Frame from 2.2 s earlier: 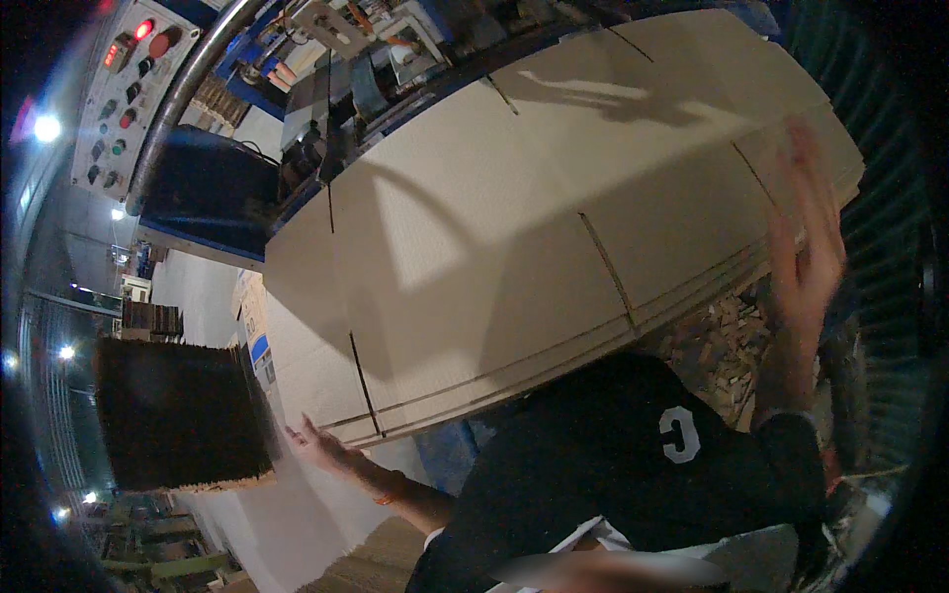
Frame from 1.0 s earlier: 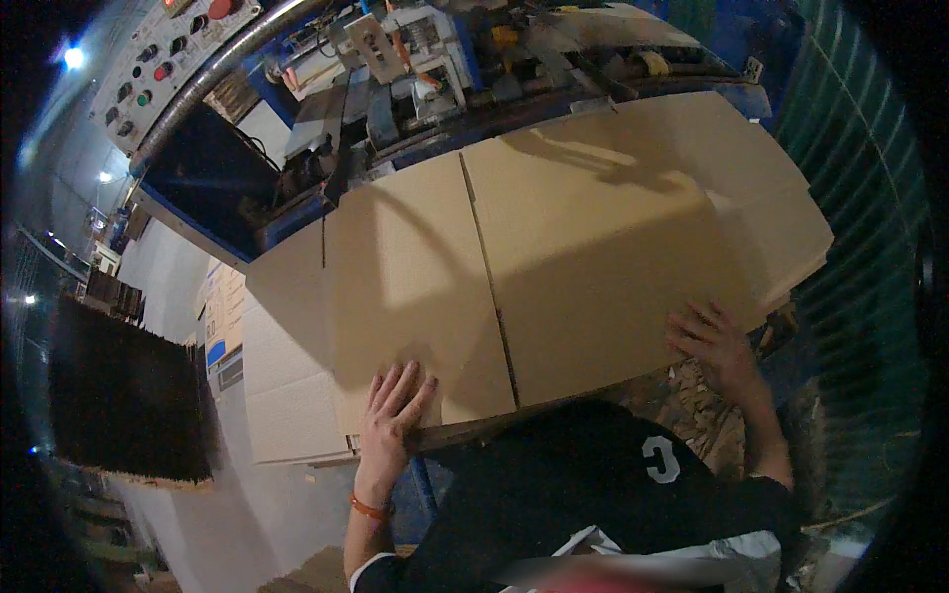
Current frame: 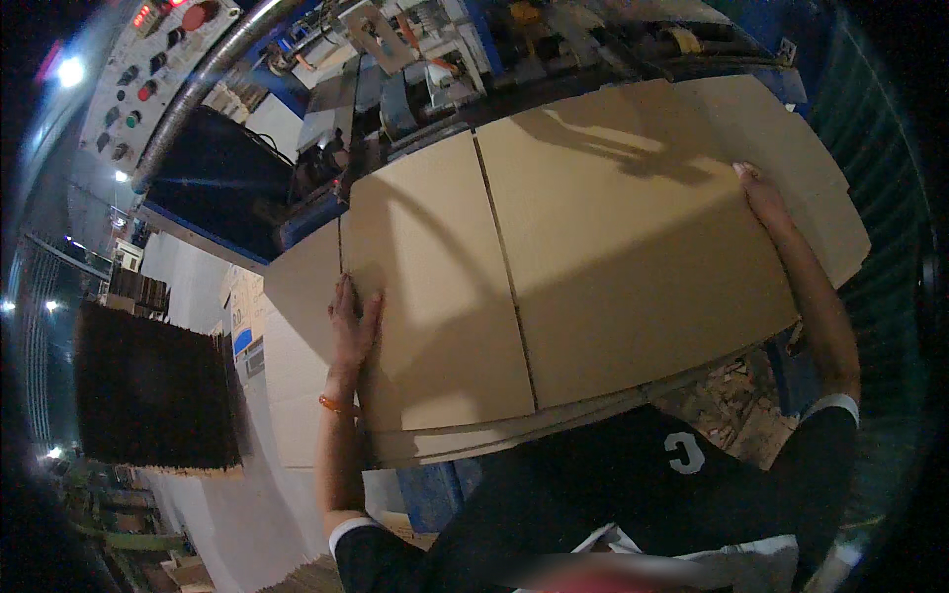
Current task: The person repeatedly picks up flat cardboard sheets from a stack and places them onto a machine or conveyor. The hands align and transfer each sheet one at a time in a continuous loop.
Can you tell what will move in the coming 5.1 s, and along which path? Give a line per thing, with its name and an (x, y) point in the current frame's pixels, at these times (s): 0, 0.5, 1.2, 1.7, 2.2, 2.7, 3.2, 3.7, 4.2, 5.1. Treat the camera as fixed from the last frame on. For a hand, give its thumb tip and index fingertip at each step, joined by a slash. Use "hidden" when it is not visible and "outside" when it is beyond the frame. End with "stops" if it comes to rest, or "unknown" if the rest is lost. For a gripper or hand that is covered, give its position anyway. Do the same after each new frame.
flat brown slotted cardboard sheet: (541, 252) (540, 255) (502, 148) (310, 143) hidden hidden hidden hidden hidden hidden
flat brown slotted cardboard sheet: (301, 319) (301, 319) (301, 319) (301, 319) (301, 319) (301, 319) (301, 319) (397, 372) (379, 403) (554, 280)
left hand: (373, 298)/(348, 277) (425, 361)/(374, 305) (437, 224)/(412, 181) (343, 376)/(288, 372) (365, 433)/(325, 448) outside (362, 436)/(327, 449) (342, 396)/(312, 420) (276, 412)/(268, 410) (424, 409)/(427, 376)
right hand: (739, 172)/(735, 173) (726, 252)/(724, 199) (669, 171)/(655, 139) (705, 158)/(700, 143) (712, 119)/(722, 120) (695, 132)/(705, 123) (837, 243)/(852, 230) (811, 262)/(827, 251) (855, 226)/(859, 221) (748, 353)/(720, 333)

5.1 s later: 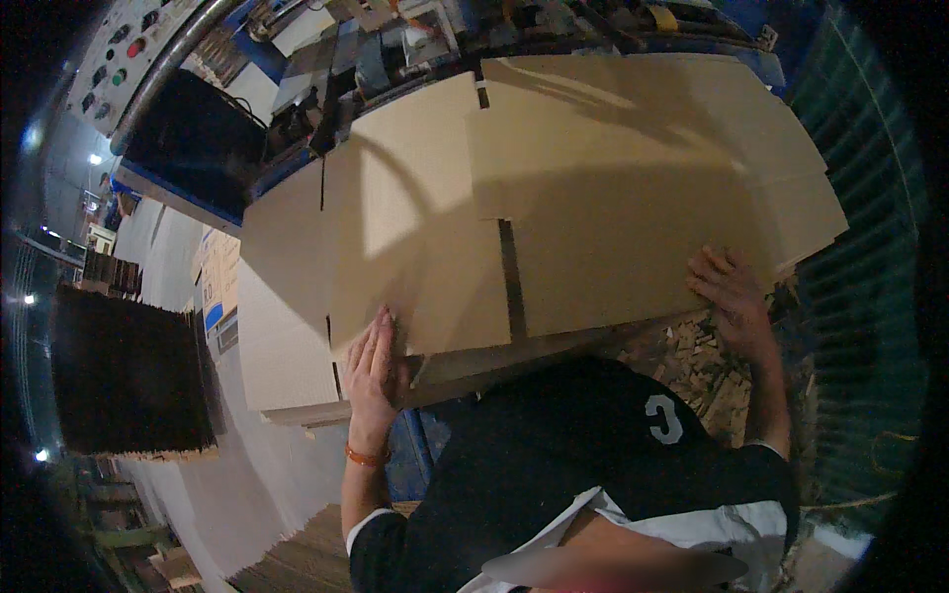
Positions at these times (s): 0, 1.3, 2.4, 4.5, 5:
flat brown slotted cardboard sheet: (526, 208) (529, 197) (514, 172) hidden hidden
left hand: (396, 356)/(398, 318) (347, 242)/(321, 224) (414, 309)/(396, 255) (583, 544)/(710, 375) (598, 544)/(710, 372)
right hand: (723, 300)/(694, 278) (706, 118)/(696, 127) (676, 260)/(664, 183) unknown

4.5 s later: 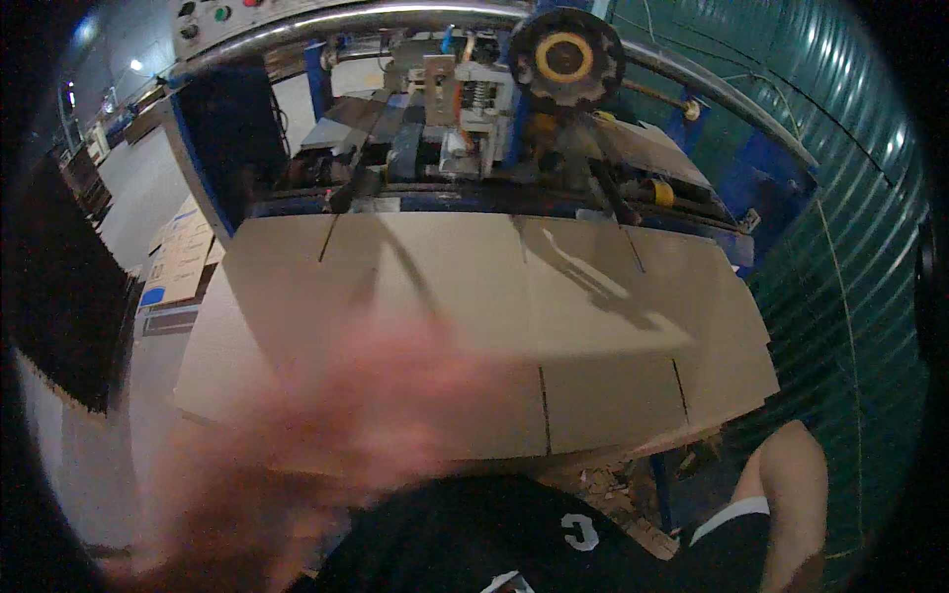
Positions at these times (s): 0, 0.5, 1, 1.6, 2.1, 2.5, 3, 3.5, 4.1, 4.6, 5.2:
flat brown slotted cardboard sheet: (482, 326) (482, 326) (482, 326) (482, 326) (429, 347) (495, 338) (501, 363) (495, 341) (459, 336) (470, 337) (478, 336)
left hand: (574, 569)/(667, 451) (580, 573)/(665, 452) (569, 583)/(650, 466) (188, 424)/(157, 389) (254, 388)/(210, 389) (181, 386)/(170, 374) (302, 439)/(305, 414) (341, 426)/(357, 398) (307, 292)/(298, 293) (309, 290)/(302, 286) (317, 277)/(301, 274)

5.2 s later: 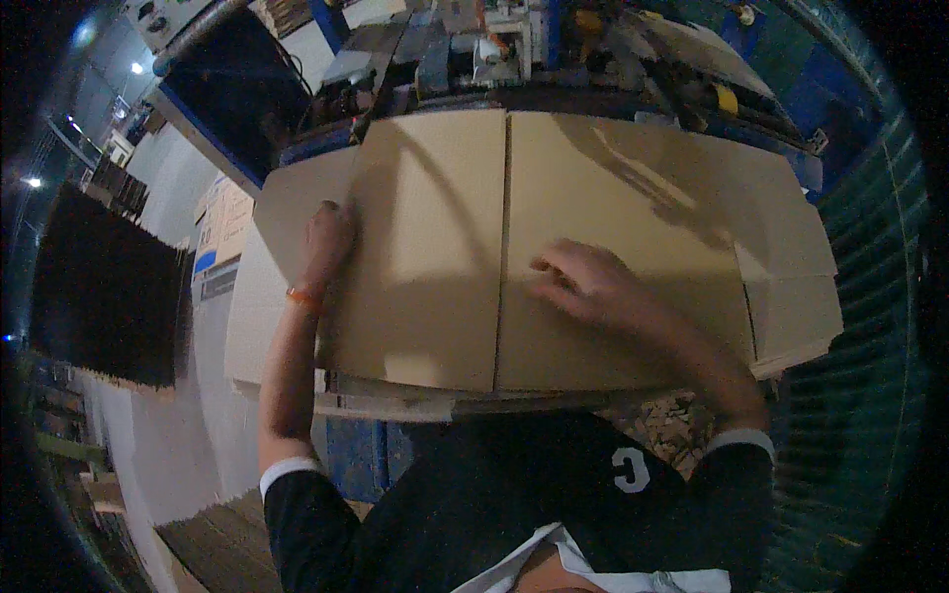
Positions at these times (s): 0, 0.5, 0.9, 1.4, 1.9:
flat brown slotted cardboard sheet: (534, 252) (533, 232) (524, 158) (537, 131) (508, 56)
left hand: (351, 210)/(336, 210) (433, 368)/(427, 292) (453, 225)/(437, 164) (425, 184)/(408, 145) (272, 342)/(246, 347)
right hand: (546, 296)/(545, 268) (682, 368)/(698, 297) (671, 238)/(681, 200) (654, 219)/(662, 196) (750, 302)/(769, 291)

